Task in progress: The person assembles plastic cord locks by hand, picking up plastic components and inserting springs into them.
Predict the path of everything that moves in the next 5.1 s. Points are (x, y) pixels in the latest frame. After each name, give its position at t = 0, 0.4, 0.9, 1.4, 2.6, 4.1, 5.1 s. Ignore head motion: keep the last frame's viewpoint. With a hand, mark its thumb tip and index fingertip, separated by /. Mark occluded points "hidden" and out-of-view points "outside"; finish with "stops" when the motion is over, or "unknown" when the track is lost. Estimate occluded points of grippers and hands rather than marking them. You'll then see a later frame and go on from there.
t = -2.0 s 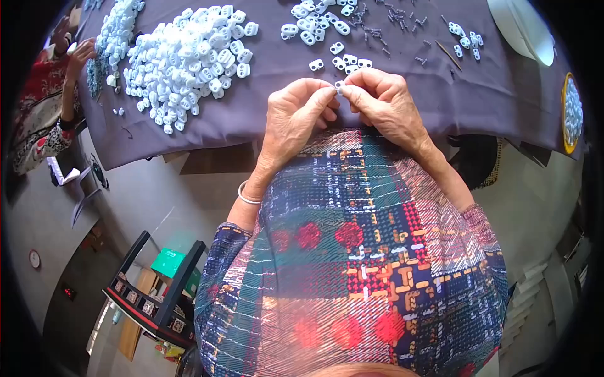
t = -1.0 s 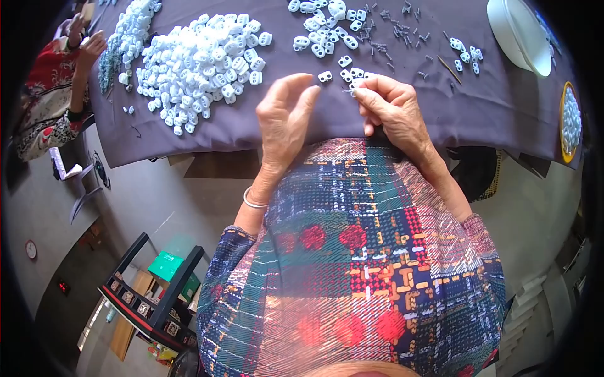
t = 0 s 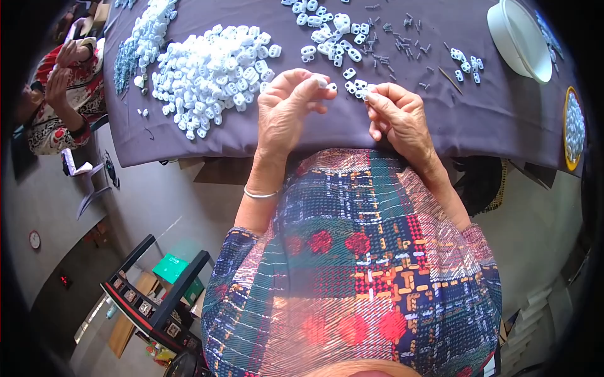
white two-hole cord lock plunger: (366, 93) (366, 97) (364, 97) (364, 96) (354, 105) (339, 110) (339, 116)
white oval cord lock housing: (320, 82) (326, 98) (298, 104) (301, 99) (324, 105) (328, 114) (331, 117)
left hand: (311, 81)/(313, 75) (320, 100)/(322, 89) (298, 108)/(296, 101) (296, 100)/(294, 95) (314, 106)/(318, 100) (320, 116)/(323, 110) (325, 119)/(327, 113)
right hand: (370, 94)/(364, 97) (368, 96)/(364, 99) (368, 95)/(363, 100) (368, 95)/(364, 99) (357, 106)/(356, 109) (343, 111)/(343, 113) (342, 115)/(341, 118)

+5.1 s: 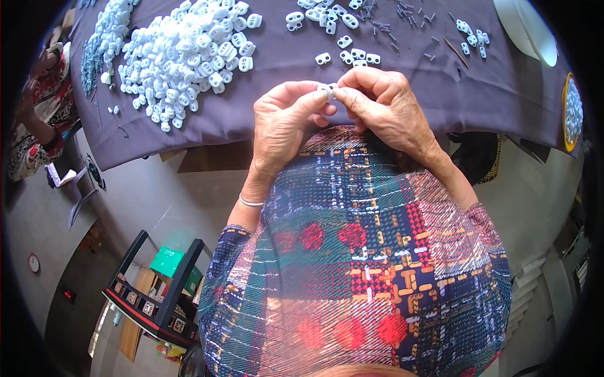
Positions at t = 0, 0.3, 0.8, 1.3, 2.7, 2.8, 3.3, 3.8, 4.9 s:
white two-hole cord lock plunger: (334, 90) (336, 91) (336, 86) (339, 78) hidden hidden (338, 86) stops
white oval cord lock housing: (325, 91) (328, 93) (330, 85) (334, 81) hidden hidden (335, 89) stops
right hand: (338, 89)/(336, 92) (339, 92)/(339, 97) (339, 88)/(339, 93) (334, 98)/(342, 80) (329, 105)/(336, 96) (329, 105)/(336, 96) (334, 100)/(341, 91) (333, 102)/(341, 95) (344, 87)/(343, 90)

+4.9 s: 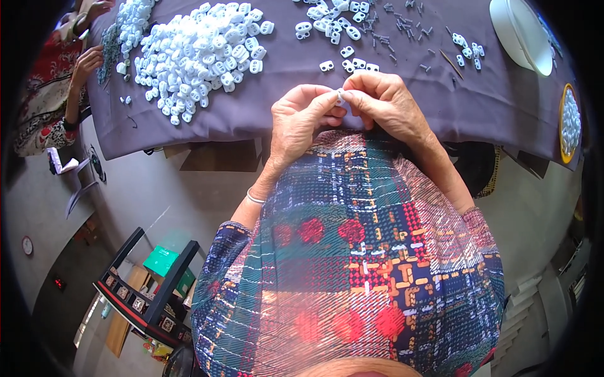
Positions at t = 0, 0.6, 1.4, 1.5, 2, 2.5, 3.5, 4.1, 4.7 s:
white two-hole cord lock plunger: (342, 92) (353, 83) (350, 84) (350, 84) (349, 82) (349, 83) (346, 86) (343, 87) (341, 90)
left hand: (326, 92)/(332, 92) (328, 94)/(329, 90) (344, 95)/(341, 88) (343, 94)/(339, 87) (337, 93)/(333, 85) (335, 92)/(334, 83) (322, 92)/(329, 85) (325, 92)/(332, 88) (328, 93)/(332, 89)
right hand: (345, 93)/(344, 96) (352, 87)/(351, 92) (356, 82)/(354, 89) (355, 83)/(352, 89) (354, 80)/(352, 87) (354, 83)/(351, 89) (351, 88)/(350, 91) (347, 87)/(346, 92) (345, 88)/(346, 97)

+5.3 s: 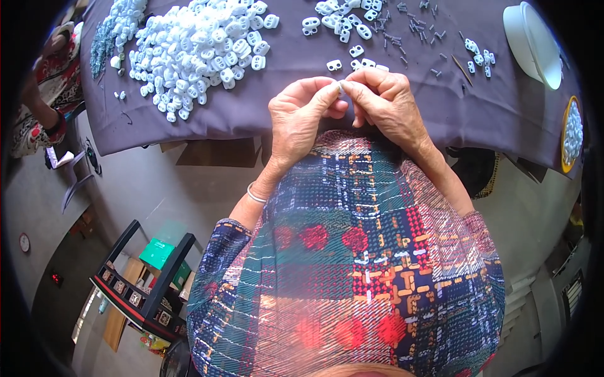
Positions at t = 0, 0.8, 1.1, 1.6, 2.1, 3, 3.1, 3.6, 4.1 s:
white two-hole cord lock plunger: (342, 84) (345, 89) (346, 89) hidden hidden hidden hidden (345, 90) (358, 79)
white oval cord lock housing: (340, 88) (343, 93) (344, 93) (343, 96) (343, 92) (341, 96) (343, 96) (344, 96) (328, 93)
right hand: (345, 84)/(342, 91) (343, 103)/(353, 95) (344, 104)/(351, 97) (342, 104)/(348, 100) (341, 102)/(345, 96) (341, 104)/(347, 101) (341, 103)/(347, 100) (350, 90)/(350, 91) (361, 76)/(360, 81)

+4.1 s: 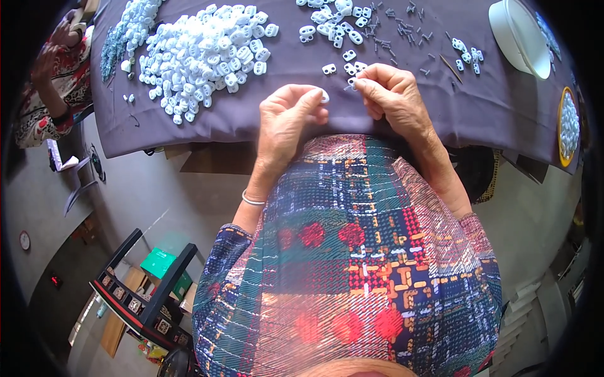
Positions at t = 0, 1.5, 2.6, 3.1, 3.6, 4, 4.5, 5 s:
white two-hole cord lock plunger: (352, 83) (338, 89) (338, 82) (338, 83) (349, 77) (349, 77) (351, 77) (354, 75)
white oval cord lock housing: (324, 96) hidden (307, 94) (307, 94) (310, 91) (306, 83) (316, 82) (315, 84)
small metal spring: (346, 88) hidden (333, 85) (333, 87) (340, 78) (341, 79) (344, 79) (347, 78)
left hand: (319, 93)/(321, 93) (334, 96)/(328, 87) (331, 91)/(325, 83) (324, 93)/(320, 82) (310, 98)/(302, 86) (307, 88)/(302, 79) (307, 84)/(315, 75) (312, 88)/(314, 79)
right hand: (354, 80)/(353, 85) (343, 87)/(341, 93) (341, 81)/(340, 88) (342, 82)/(340, 89) (351, 75)/(348, 82) (351, 77)/(347, 81) (354, 76)/(350, 80) (357, 76)/(352, 80)

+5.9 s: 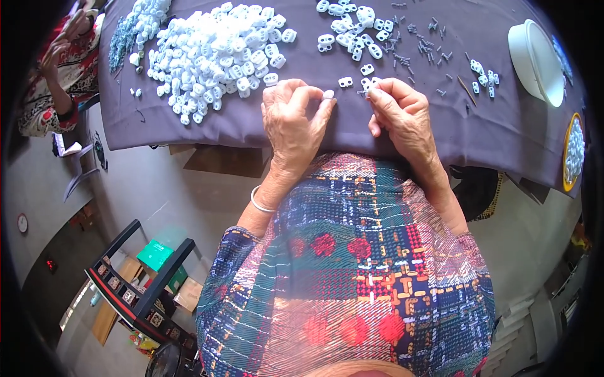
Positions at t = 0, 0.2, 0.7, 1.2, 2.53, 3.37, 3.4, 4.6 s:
white two-hole cord lock plunger: (369, 90) (368, 89) (368, 89) (367, 91) (356, 104) (349, 110) (349, 110) (343, 106)
white oval cord lock housing: (327, 95) (333, 94) (334, 98) (334, 98) (344, 109) (342, 116) (342, 116) (340, 110)
left hand: (329, 101)/(319, 96) (333, 99)/(327, 92) (335, 103)/(332, 94) (327, 96)/(332, 93) (333, 108)/(340, 104) (332, 113)/(339, 109) (332, 113)/(339, 109) (335, 107)/(338, 103)
right hand: (373, 91)/(366, 94) (373, 90)/(366, 93) (372, 90)/(365, 94) (370, 91)/(365, 95) (358, 107)/(357, 107) (354, 112)/(353, 115) (353, 112)/(353, 116) (346, 108)/(343, 113)

